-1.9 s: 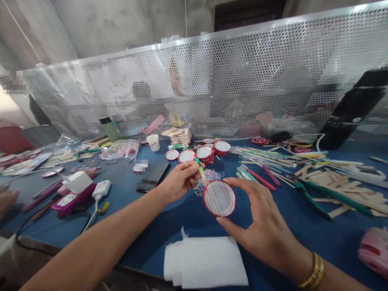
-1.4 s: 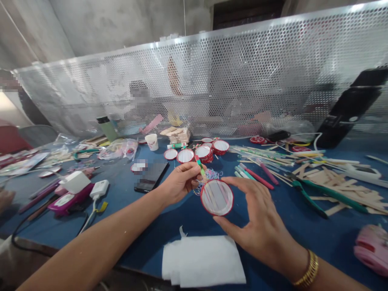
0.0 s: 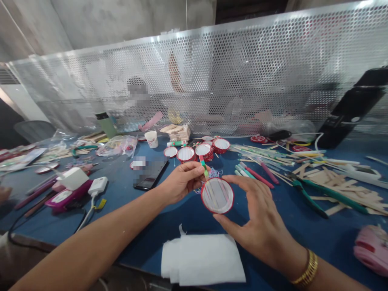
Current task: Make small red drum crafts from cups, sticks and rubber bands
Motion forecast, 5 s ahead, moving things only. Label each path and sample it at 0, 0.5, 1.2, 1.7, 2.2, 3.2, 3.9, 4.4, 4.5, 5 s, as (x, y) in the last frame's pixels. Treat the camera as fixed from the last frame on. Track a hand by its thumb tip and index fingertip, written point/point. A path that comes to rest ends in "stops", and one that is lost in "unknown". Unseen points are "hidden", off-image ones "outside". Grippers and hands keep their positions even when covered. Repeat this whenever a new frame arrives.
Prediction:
left hand: (207, 168)/(205, 173) (207, 169)/(206, 172) (208, 169)/(207, 173) (209, 171)/(207, 174) (209, 171)/(207, 174) (208, 169)/(210, 173) (209, 170)/(209, 172) (209, 170)/(212, 168) stops

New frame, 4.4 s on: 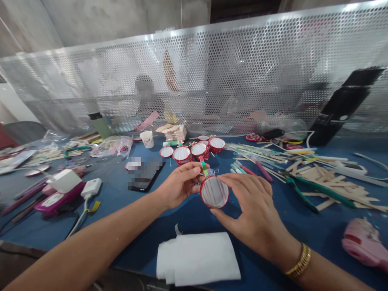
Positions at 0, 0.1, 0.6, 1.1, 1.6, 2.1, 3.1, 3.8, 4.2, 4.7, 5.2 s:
small red drum with white face: (215, 192) (215, 192) (215, 191) (215, 190) (216, 190) (219, 188) stops
flat wooden stick with green and red bands: (205, 170) (205, 170) (206, 169) (206, 169) (207, 169) (210, 166) (214, 166) stops
left hand: (203, 169)/(206, 168) (202, 168)/(207, 168) (201, 166)/(208, 170) (201, 167)/(209, 170) (203, 168)/(208, 170) (210, 175)/(213, 175) (226, 199)/(218, 202) (225, 197)/(216, 201) stops
right hand: (215, 205)/(218, 181) (215, 205)/(217, 181) (216, 203)/(219, 179) (215, 203)/(221, 178) (216, 203)/(222, 178) (218, 199)/(225, 175) (221, 196)/(229, 174) (220, 195)/(229, 174) (218, 197)/(229, 176) stops

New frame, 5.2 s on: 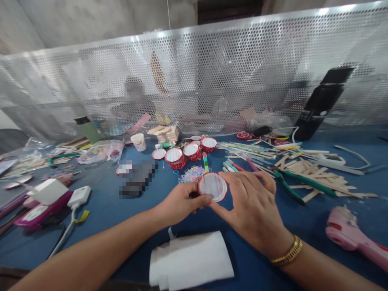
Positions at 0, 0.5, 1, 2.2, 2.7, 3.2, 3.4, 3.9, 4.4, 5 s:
small red drum with white face: (213, 188) (211, 190) (210, 194) (219, 183) (220, 180) (216, 179) (216, 180) (220, 177) (213, 186) (210, 191)
flat wooden stick with green and red bands: (206, 167) (204, 169) (203, 171) (216, 162) (218, 160) (215, 159) (215, 160) (221, 160) (210, 166) (205, 168)
left hand: (214, 197)/(206, 203) (202, 181)/(198, 183) (198, 184)/(198, 186) (213, 202)/(215, 208) (214, 198)/(211, 205) (210, 192)/(208, 197) (210, 192)/(207, 197) (212, 196)/(209, 203) (211, 192)/(210, 194) (206, 201)/(207, 202)
right hand: (211, 196)/(220, 177) (210, 198)/(217, 181) (208, 200)/(215, 185) (217, 189)/(227, 176) (216, 192)/(227, 172) (217, 193)/(223, 170) (217, 192)/(224, 166) (217, 190)/(224, 169) (213, 200)/(215, 174) (214, 204)/(213, 178)

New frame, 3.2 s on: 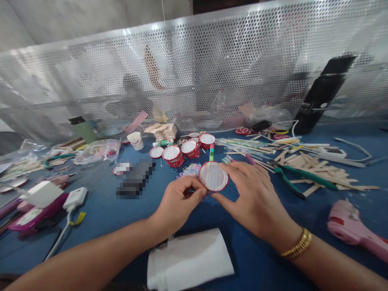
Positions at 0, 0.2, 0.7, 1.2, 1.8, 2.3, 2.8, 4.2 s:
small red drum with white face: (213, 177) (214, 177) (217, 175) (210, 184) (208, 190) (210, 189) (209, 189) (205, 188)
flat wooden stick with green and red bands: (212, 156) (212, 157) (218, 157) (207, 163) (202, 166) stops
left hand: (207, 190)/(205, 196) (207, 190)/(205, 195) (209, 195)/(207, 201) (208, 190)/(208, 192) (203, 200)/(204, 201) (204, 194)/(204, 195) (205, 197)/(200, 199) (201, 193)/(193, 199)
right hand: (214, 191)/(220, 167) (215, 190)/(221, 163) (215, 188)/(222, 166) (211, 198)/(212, 172) (212, 203)/(210, 176) (213, 199)/(211, 176) (211, 200)/(210, 177) (210, 202)/(210, 175)

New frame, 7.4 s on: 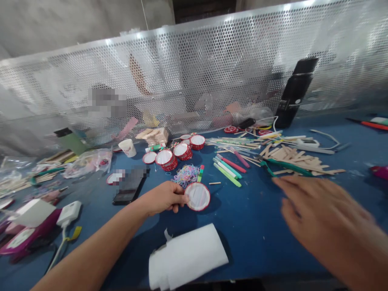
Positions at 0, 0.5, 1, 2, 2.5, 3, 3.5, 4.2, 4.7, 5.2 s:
pink hot glue gun: (326, 207) (326, 207) (283, 195) (238, 182) (241, 181) (242, 181) (257, 182) (265, 183) (271, 184) (271, 184)
short thin wooden stick: (215, 184) (215, 184) (215, 184) (215, 184) (215, 184) (215, 184) (215, 184) (215, 184) (213, 183) (206, 173)

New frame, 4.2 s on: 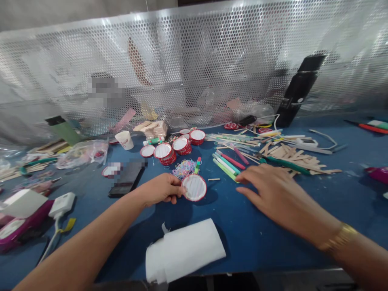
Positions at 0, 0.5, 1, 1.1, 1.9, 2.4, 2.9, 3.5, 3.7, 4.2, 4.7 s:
small red drum with white face: (194, 188) (195, 189) (196, 192) (196, 193) (197, 193) (198, 192) (200, 191) stops
short thin wooden stick: (214, 179) (212, 179) (206, 168) (206, 168) (204, 166) (204, 164) (203, 162) stops
left hand: (190, 192)/(181, 196) (190, 194)/(183, 196) (191, 196)/(182, 198) (192, 198)/(183, 199) (193, 198)/(184, 200) (195, 198)/(185, 199) (195, 197)/(185, 200) (198, 195)/(186, 200) stops
right hand: (240, 188)/(240, 182) (220, 176)/(220, 180) (210, 168)/(211, 172) (210, 167)/(212, 171) (209, 165)/(210, 169) (210, 162)/(211, 165) (208, 160)/(210, 165) (208, 161)/(210, 162) stops

